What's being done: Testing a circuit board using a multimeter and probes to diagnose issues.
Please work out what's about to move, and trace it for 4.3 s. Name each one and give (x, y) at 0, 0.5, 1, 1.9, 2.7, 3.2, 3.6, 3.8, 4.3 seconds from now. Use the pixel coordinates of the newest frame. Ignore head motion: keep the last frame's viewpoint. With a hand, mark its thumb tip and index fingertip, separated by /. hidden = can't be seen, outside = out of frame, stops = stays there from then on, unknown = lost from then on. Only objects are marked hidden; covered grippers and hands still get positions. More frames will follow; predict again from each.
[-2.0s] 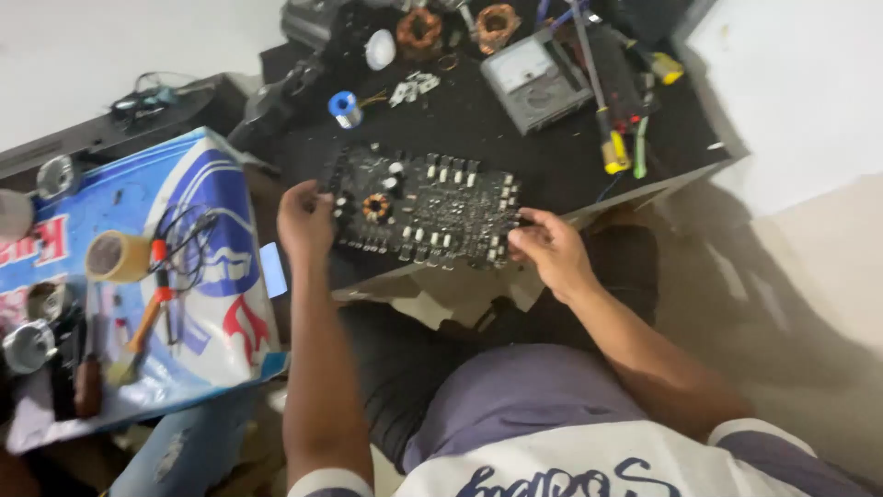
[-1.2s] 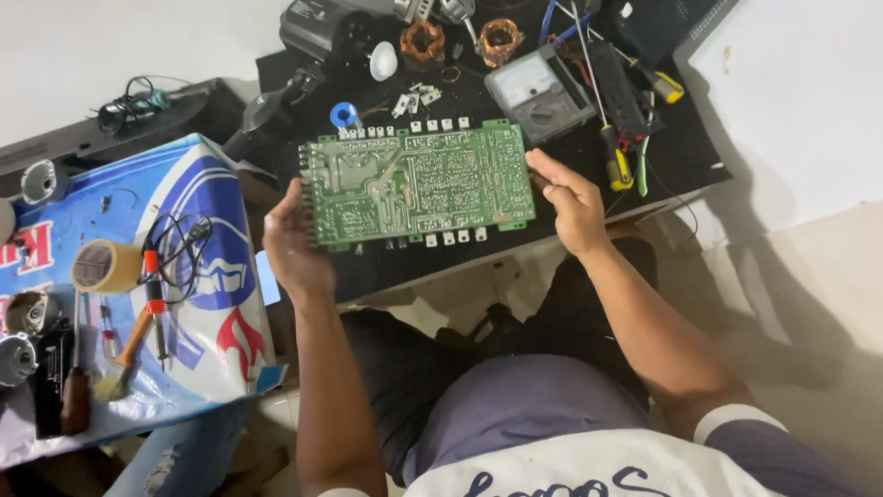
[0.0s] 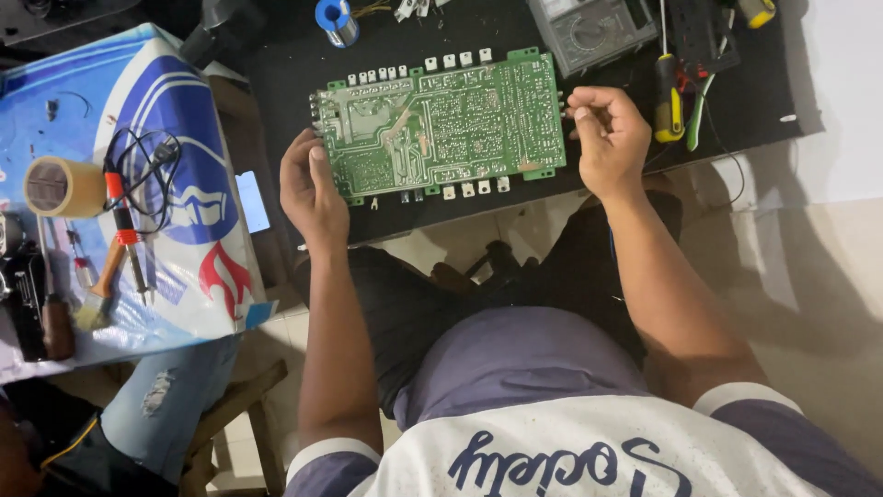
long screwdriver with yellow and black handle: (668, 94) (668, 94) (668, 94) (668, 94) (688, 85) (733, 59) (745, 37) (736, 48) (720, 65)
left hand: (316, 152)/(322, 144) (319, 158)/(316, 142) (320, 160)/(320, 145) (316, 155)/(304, 142) stops
right hand: (581, 108)/(576, 96) (583, 111)/(577, 101) (587, 112)/(576, 104) (576, 105)/(586, 92) (681, 112)/(709, 96) (741, 87)/(764, 72) (790, 55)/(791, 46) (775, 60)/(771, 60) (730, 90)/(742, 88)

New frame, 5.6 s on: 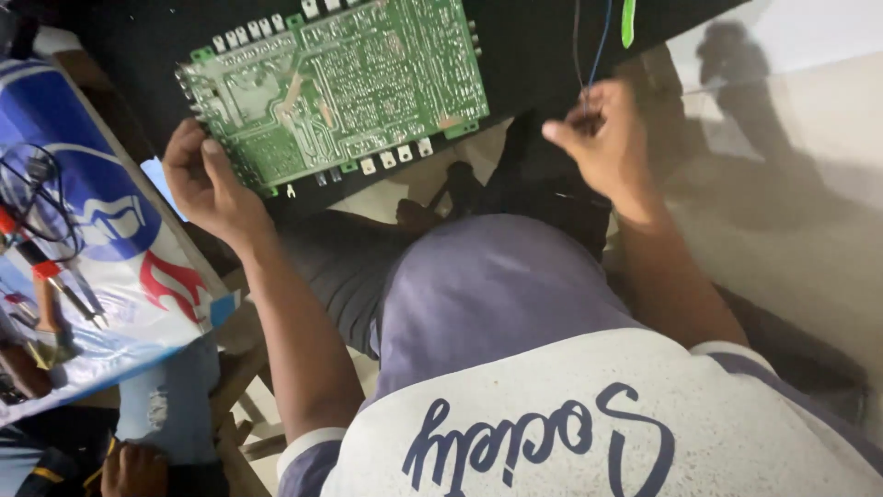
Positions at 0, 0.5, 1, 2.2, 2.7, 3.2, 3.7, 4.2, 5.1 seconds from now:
left hand: (205, 145)/(198, 136) (198, 130)/(180, 131) (477, 211)/(485, 195) (404, 257)/(412, 243) (418, 243)/(425, 228) (381, 230)/(356, 198) (346, 242)/(336, 230) (473, 258)/(498, 238) (320, 21)/(326, 10)
right hand: (548, 128)/(585, 101) (675, 60)/(615, 60) outside outside outside outside outside (433, 230)/(404, 189) outside/(520, 3)

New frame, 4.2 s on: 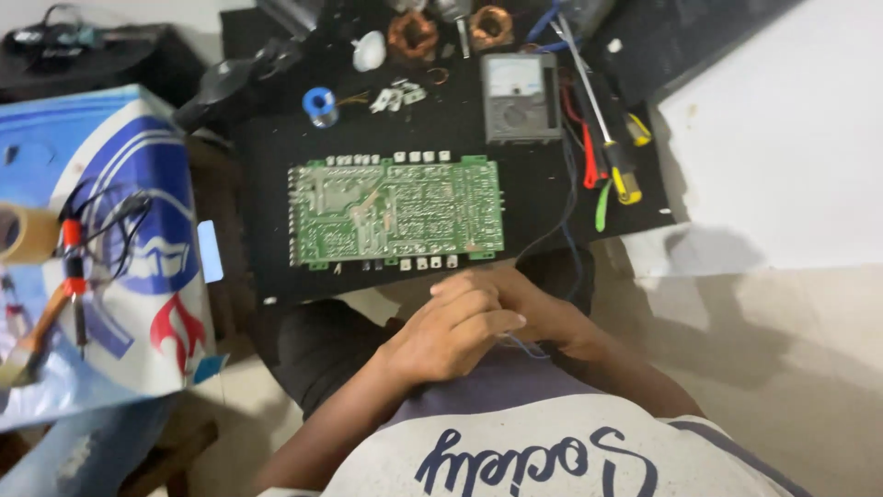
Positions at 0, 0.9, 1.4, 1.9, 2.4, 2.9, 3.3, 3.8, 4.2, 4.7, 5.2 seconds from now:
green circuit board: (396, 211) (396, 211) (396, 211) (396, 211) (402, 205) (427, 206) (434, 211) (425, 209) (398, 219) (379, 217) (383, 220)
red test probe with blue lead: hidden (576, 179) (576, 182) (578, 180) (548, 193) (552, 262) (567, 259) (560, 253) (532, 257) (509, 253) (575, 269)
blue spool of solder wire: (320, 106) (320, 106) (320, 106) (320, 106) (320, 106) (320, 106) (320, 106) (320, 106) (320, 106) (320, 106) (298, 61)
left hand: (501, 326)/(521, 315) (409, 166)/(416, 161) (402, 114)/(401, 115) (346, 149)/(334, 130) (302, 181)/(292, 175) (377, 118)/(370, 107) (393, 123)/(375, 143) (328, 160)/(326, 148) (297, 155)/(305, 153) (317, 121)/(285, 103) (306, 60)/(292, 52)
right hand: (471, 305)/(451, 275) (552, 164)/(538, 188) (554, 169)/(542, 187) (555, 164)/(544, 182) (526, 192)/(508, 196) (531, 262)/(512, 272) (542, 262)/(529, 269) (526, 269)/(525, 260) (502, 276)/(501, 268) (481, 269)/(475, 261) (545, 272)/(536, 260)

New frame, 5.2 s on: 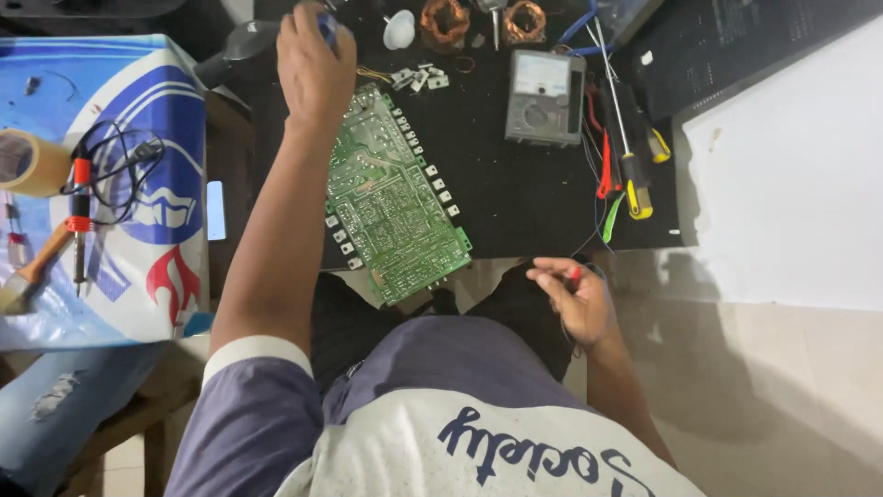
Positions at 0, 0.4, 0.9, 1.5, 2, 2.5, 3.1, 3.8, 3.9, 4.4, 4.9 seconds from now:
green circuit board: (390, 196) (390, 196) (390, 196) (382, 198) (369, 164) stops
grey analog multimeter: (545, 97) (545, 97) (545, 97) (545, 97) (545, 97) (545, 97) (545, 97) (527, 129) (527, 130) (534, 122) (529, 121)
red test probe with blue lead: (574, 276) (562, 280) (524, 276) (501, 254) (493, 236) (498, 274) (399, 252) (345, 256) (322, 243) (290, 209) (290, 205)
black test probe with thin lead: hidden hidden hidden hidden hidden (488, 254) (581, 183) (525, 151) (526, 151) (527, 141) (521, 140)
blue spool of solder wire: (326, 28) (402, 53) (470, 76) stops
left hand: (334, 28)/(321, 17) (473, 84)/(478, 62) (371, 137)/(356, 108) (301, 187)/(299, 178) (290, 165)/(285, 159) (478, 277)/(485, 257) (401, 239)/(410, 235) (363, 240)/(361, 229) (345, 226)/(343, 215) (305, 193)/(309, 184) (304, 194)/(308, 180)
right hand: (543, 275)/(536, 263) (530, 282)/(523, 268) (500, 276)/(492, 261) (472, 263)/(467, 261) (466, 240)/(458, 231) (491, 277)/(471, 223) (550, 176)/(548, 167) (517, 151)/(530, 148) (515, 153)/(532, 150) (515, 139)/(536, 142) (519, 131)/(533, 141)

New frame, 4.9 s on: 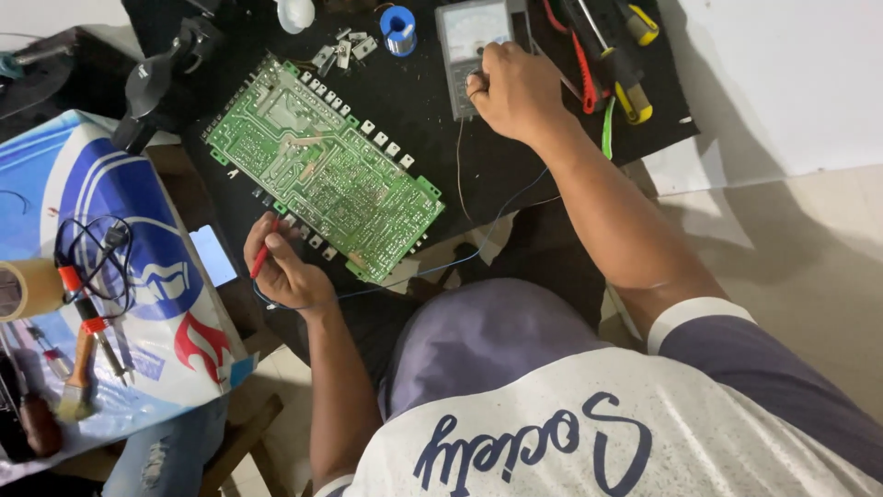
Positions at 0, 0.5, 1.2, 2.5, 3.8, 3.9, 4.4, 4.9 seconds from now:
red test probe with blue lead: (261, 258) (261, 260) (261, 258) (275, 261) (395, 212) (395, 211) (381, 214) (368, 234)
black test probe with thin lead: (480, 83) (480, 82) (506, 60) hidden (459, 182) (461, 179) (460, 195) (446, 221)
left hand: (269, 242)/(268, 225) (269, 244)/(267, 224) (268, 247)/(263, 227) (278, 240)/(266, 225) (407, 203)/(399, 192) (406, 203)/(398, 193) (397, 198)/(391, 193) (403, 192)/(384, 204)
right hand: (475, 74)/(495, 79) (477, 71)/(491, 79) (479, 65)/(499, 73) (509, 70)/(504, 83) (438, 183)/(432, 174) (437, 183)/(432, 174) (436, 197)/(430, 182) (426, 230)/(418, 212)

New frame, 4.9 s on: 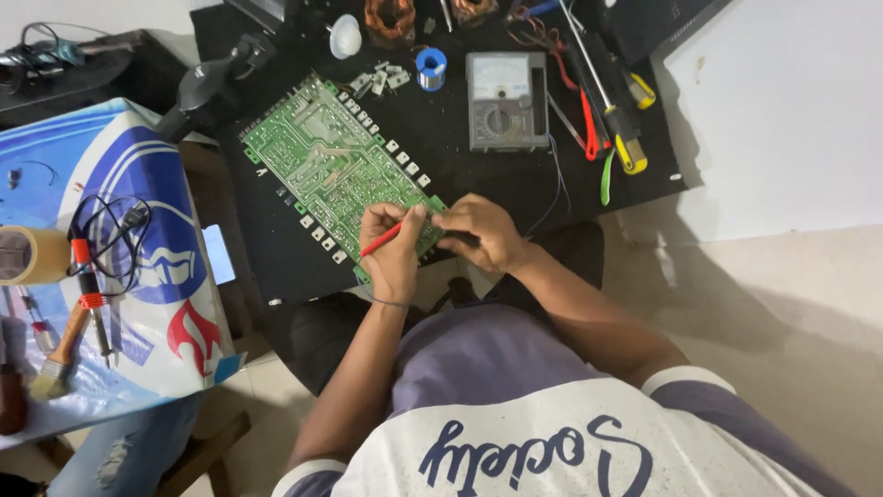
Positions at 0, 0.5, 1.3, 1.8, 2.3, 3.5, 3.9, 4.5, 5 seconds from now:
red test probe with blue lead: (384, 239) (377, 239) (377, 242) (377, 241) (375, 247) (363, 266) (373, 265) (376, 274) (435, 271)
black test probe with thin lead: (458, 235) (445, 233) (447, 237) (448, 237) (447, 244) (439, 260) (446, 262) (440, 259) (487, 244)
left hand: (421, 205)/(402, 213) (415, 205)/(394, 210) (415, 206)/(394, 211) (416, 208)/(394, 211) (413, 215)/(392, 217) (402, 232)/(379, 234) (412, 234)/(391, 235) (410, 241)/(385, 249) (471, 250)/(449, 248)
right hand: (438, 242)/(434, 223) (490, 129)/(500, 113) (495, 122)/(503, 116) (499, 121)/(501, 116) (503, 110)/(516, 118) (511, 161)/(553, 101) (508, 183)/(536, 120) (589, 184)/(602, 155) (494, 255)/(484, 246)

